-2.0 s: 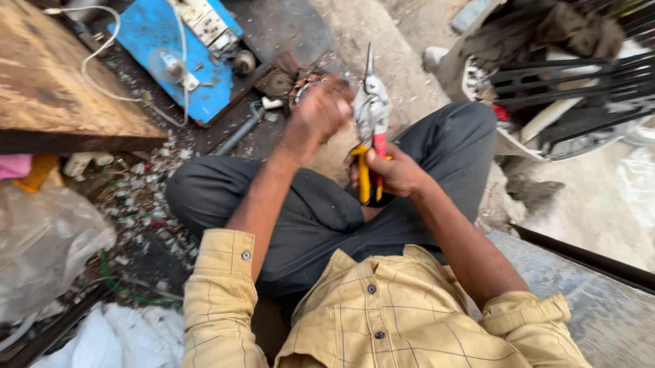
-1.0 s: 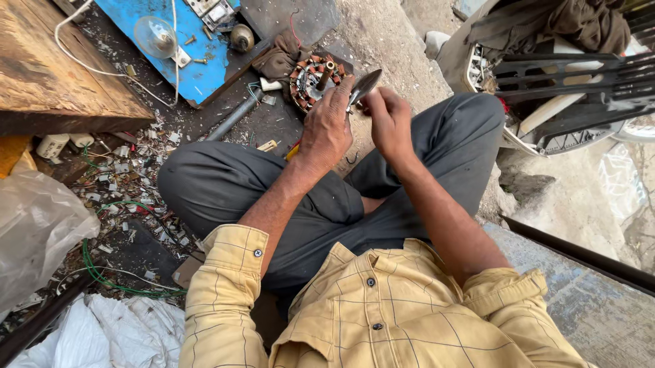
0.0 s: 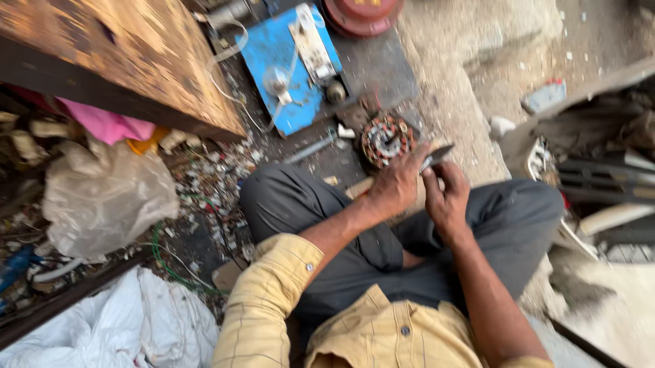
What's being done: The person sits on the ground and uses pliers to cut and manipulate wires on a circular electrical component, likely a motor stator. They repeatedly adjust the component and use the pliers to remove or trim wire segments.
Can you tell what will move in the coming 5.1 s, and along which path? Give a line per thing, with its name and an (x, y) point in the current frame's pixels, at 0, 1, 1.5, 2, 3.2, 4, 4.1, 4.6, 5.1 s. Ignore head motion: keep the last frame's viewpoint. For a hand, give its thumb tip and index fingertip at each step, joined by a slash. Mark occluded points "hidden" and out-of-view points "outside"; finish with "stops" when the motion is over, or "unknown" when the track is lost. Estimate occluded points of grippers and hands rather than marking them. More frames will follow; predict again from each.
metal snips with yellow and red handles: (424, 166) (414, 190) (388, 146) (373, 131) (392, 160) (360, 151) (363, 149) (373, 157) (369, 161)
left hand: (416, 169)/(426, 140) (426, 172)/(424, 178) (372, 121)/(392, 124) (354, 100)/(372, 110) (397, 162)/(405, 138) (363, 131)/(357, 117) (365, 133)/(363, 121) (379, 138)/(377, 127) (380, 144)/(369, 119)
right hand: (426, 170)/(431, 171) (443, 173)/(436, 173) (440, 73)/(489, 14) (503, 17)/outside (406, 157)/(410, 153) (433, 95)/(446, 56) (434, 99)/(440, 58) (435, 123)/(417, 99) outside

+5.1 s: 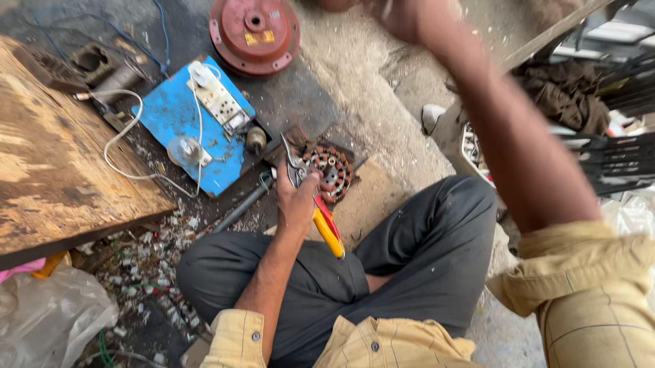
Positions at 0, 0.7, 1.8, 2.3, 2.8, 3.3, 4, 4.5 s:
metal snips with yellow and red handles: (309, 192) (348, 194) (360, 191) (356, 184) (339, 178) (328, 187) hidden hidden
left hand: (314, 174)/(298, 150) (355, 179)/(356, 157) (359, 192)/(366, 167) (356, 185)/(357, 162) (350, 160)/(348, 140) (337, 160)/(333, 143) (250, 340)/(240, 331) (268, 325)/(256, 315)
right hand: (380, 3)/outside (345, 226)/(336, 225) (383, 179)/(382, 176) (366, 181)/(368, 181) (371, 176)/(366, 172) (373, 181)/(360, 184) (407, 145)/(392, 149) (379, 114)/(411, 79)

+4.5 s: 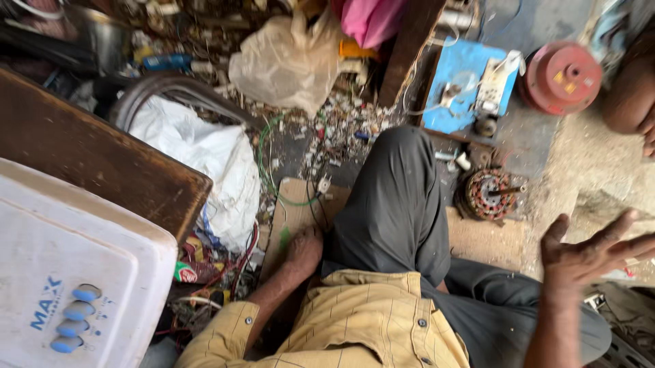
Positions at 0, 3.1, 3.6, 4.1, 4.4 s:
right hand: (570, 218)/(640, 222) (487, 221)/(541, 189) (447, 240)/(496, 216) (516, 214)/(582, 215) (447, 243)/(480, 220)

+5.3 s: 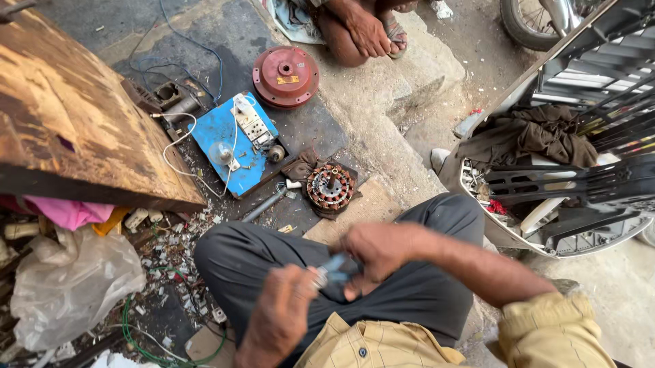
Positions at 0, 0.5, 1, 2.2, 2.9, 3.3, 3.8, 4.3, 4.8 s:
blue-handled long-nose pliers: (330, 273) (364, 234) (358, 229) (369, 208) (372, 210) stops
left hand: (310, 290)/(311, 269) (218, 324)/(196, 326) (249, 351)/(237, 355) (332, 208)/(330, 171) (339, 211)/(338, 174) (341, 210)/(339, 173) (344, 210)/(340, 175) stops
right hand: (355, 289)/(355, 260) (360, 251)/(364, 258) (356, 238)/(360, 247) (375, 225)/(384, 210) (380, 226)/(389, 213) stops

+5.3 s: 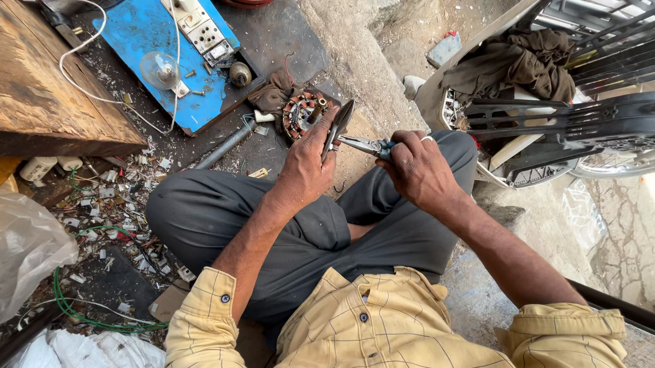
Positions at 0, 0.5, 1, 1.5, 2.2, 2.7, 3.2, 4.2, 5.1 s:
metal snips with yellow and red handles: (326, 150) (323, 147) (305, 113) (317, 113) (318, 150) (291, 140) (284, 136) (275, 142) (282, 146)
blue-handled long-nose pliers: (378, 148) (393, 142) (319, 178) (319, 178) (319, 178) (319, 178) (319, 178) (318, 157) (337, 144)
left hand: (333, 148)/(333, 105) (332, 142)/(329, 104) (323, 96)/(310, 70) (329, 107)/(317, 66) (314, 93)/(311, 82) (298, 113)/(294, 105) (290, 111)/(280, 88) (280, 116)/(269, 95) (293, 126)/(287, 97)
right hand: (379, 166)/(392, 153) (392, 160)/(413, 163) (339, 133)/(337, 121) (332, 96)/(332, 98) (252, 302)/(192, 268) outside (409, 205)/(429, 96) (316, 163)/(324, 163) (340, 165)/(337, 157)

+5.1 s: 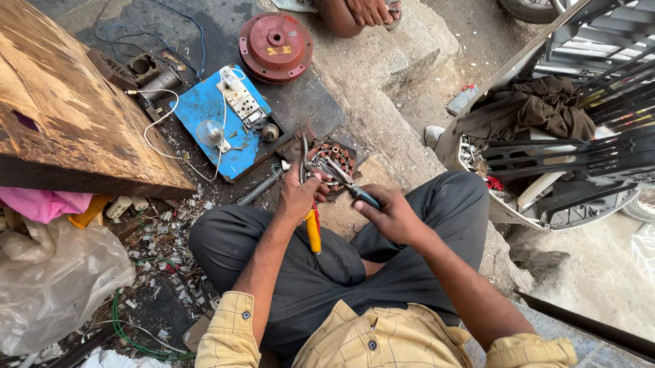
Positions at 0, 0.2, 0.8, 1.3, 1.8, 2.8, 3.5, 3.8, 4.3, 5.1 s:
metal snips with yellow and red handles: (307, 192) (311, 190) (322, 183) (321, 188) (323, 187) (327, 188) (332, 181) (337, 181) (306, 183) (294, 189)
blue-handled long-nose pliers: (353, 188) (371, 190) (363, 178) (365, 182) (366, 185) (359, 197) (357, 202) (362, 205) (374, 202) (342, 214)
left hand: (316, 175)/(312, 151) (325, 180)/(323, 153) (331, 182)/(326, 150) (331, 181)/(327, 150) (332, 180)/(328, 151) (335, 181)/(327, 152) (336, 186)/(322, 155) (339, 185)/(328, 156) (328, 172)/(329, 145) (296, 171)/(284, 153)
right hand: (357, 207)/(355, 200) (374, 205)/(377, 191) (377, 197)/(379, 179) (377, 198)/(379, 183) (375, 202)/(380, 189) (358, 212)/(365, 204) (355, 216)/(365, 214) (363, 216)/(372, 227) (379, 213)/(385, 225) (376, 65)/(397, 15)

